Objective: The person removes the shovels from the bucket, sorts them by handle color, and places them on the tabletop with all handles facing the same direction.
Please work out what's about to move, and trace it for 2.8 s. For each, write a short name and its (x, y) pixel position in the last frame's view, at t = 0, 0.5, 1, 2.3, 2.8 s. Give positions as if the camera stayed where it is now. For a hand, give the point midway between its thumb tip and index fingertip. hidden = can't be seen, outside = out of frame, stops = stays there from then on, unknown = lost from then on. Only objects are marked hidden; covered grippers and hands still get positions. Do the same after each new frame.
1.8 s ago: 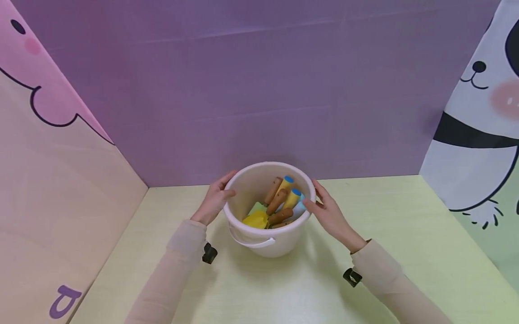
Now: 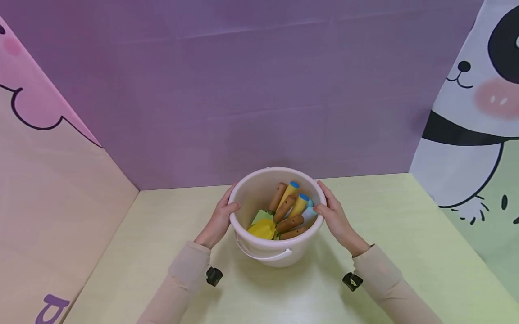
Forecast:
right hand: (308, 193) (312, 193) (311, 192) (292, 187) (277, 201)

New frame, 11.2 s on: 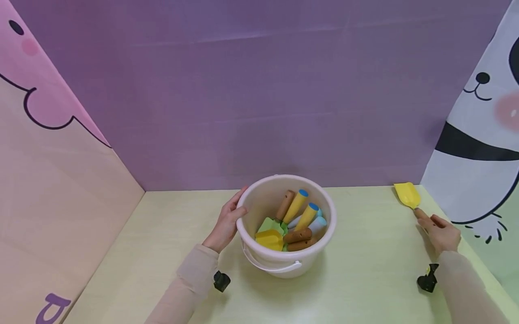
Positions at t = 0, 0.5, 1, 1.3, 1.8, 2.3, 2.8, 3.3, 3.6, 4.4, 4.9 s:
right hand: (415, 214) (416, 204) (388, 185) (367, 182) (328, 200) (297, 226) (290, 233) (291, 231) (289, 228) (282, 226) (280, 233)

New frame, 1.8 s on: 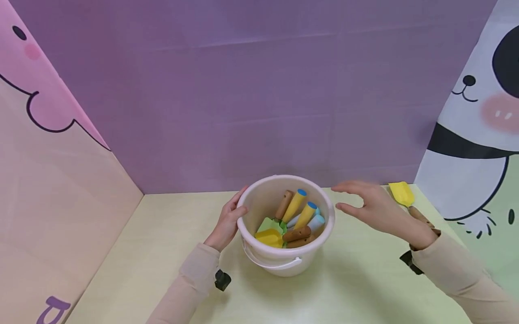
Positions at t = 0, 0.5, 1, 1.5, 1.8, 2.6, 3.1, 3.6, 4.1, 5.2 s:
yellow shovel with wooden handle: (283, 238) (283, 238) (283, 238) (282, 237) (281, 235) (280, 234) (280, 234) (281, 233) (282, 231) (305, 196)
right hand: (326, 198) (296, 223) (290, 231) (290, 229) (288, 227) (282, 224) (280, 231) (278, 229) (279, 226) (310, 193)

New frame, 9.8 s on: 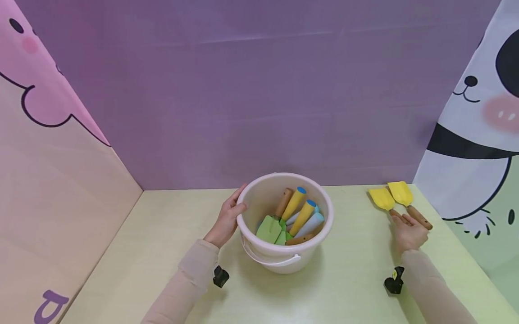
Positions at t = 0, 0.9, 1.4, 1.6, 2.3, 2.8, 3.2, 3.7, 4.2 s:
right hand: (387, 213) (384, 212) (383, 213) (384, 213) (385, 213) (385, 212) (393, 208) (376, 191) (342, 188)

